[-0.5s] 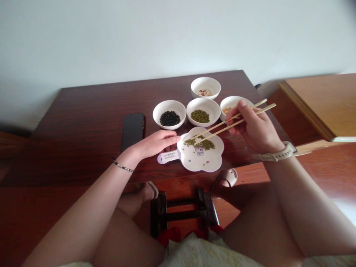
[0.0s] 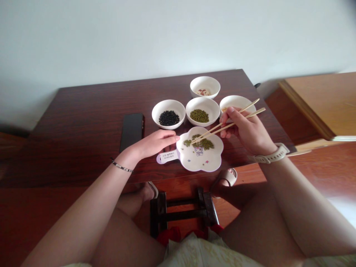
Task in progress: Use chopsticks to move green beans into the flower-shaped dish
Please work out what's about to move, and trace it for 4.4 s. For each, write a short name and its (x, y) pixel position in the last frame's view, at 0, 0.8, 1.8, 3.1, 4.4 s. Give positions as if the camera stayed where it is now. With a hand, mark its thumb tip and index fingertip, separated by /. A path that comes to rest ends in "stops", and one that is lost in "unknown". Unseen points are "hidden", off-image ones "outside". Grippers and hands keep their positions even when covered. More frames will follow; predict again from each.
pair of wooden chopsticks: (226, 124) (226, 123) (216, 127) (235, 122) (253, 127)
left hand: (187, 139)/(173, 147) (185, 139)/(173, 147) (182, 138)/(171, 146) (185, 161)/(173, 164) (177, 164)/(171, 162)
right hand: (223, 103)/(224, 123) (224, 102)/(222, 124) (217, 106)/(215, 126) (232, 99)/(231, 121) (240, 106)/(233, 129)

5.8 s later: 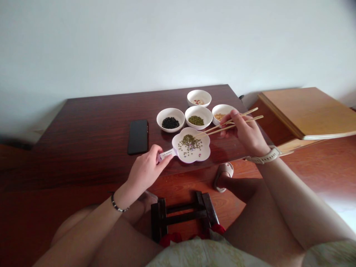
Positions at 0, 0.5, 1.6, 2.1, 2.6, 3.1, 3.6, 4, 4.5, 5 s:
pair of wooden chopsticks: (232, 123) (222, 129) (215, 127) (217, 128) (216, 129) (215, 129) (216, 129) (216, 129) (215, 129) (220, 125)
left hand: (170, 156)/(163, 157) (170, 143)/(170, 147) (175, 138)/(177, 143) stops
right hand: (228, 106)/(222, 125) (217, 114)/(218, 128) (214, 114)/(214, 126) (216, 116)/(216, 128) (214, 117)/(214, 130) (214, 117)/(213, 129) (214, 117)/(213, 130) (216, 115)/(214, 130) (214, 117)/(213, 131) (221, 111)/(221, 125)

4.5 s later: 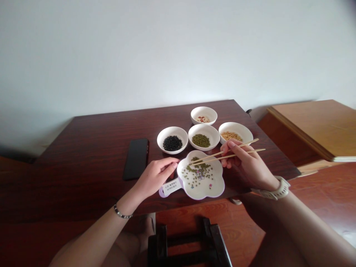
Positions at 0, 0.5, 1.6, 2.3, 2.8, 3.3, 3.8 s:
pair of wooden chopsticks: (226, 154) (232, 150) (235, 151) (231, 152) (236, 152) (230, 153) (231, 152)
right hand: (225, 140)/(224, 155) (233, 134)/(234, 149) (228, 136)/(231, 150) (226, 138)/(228, 151) (236, 136)/(236, 150) (226, 139)/(228, 152) (228, 137)/(231, 151)

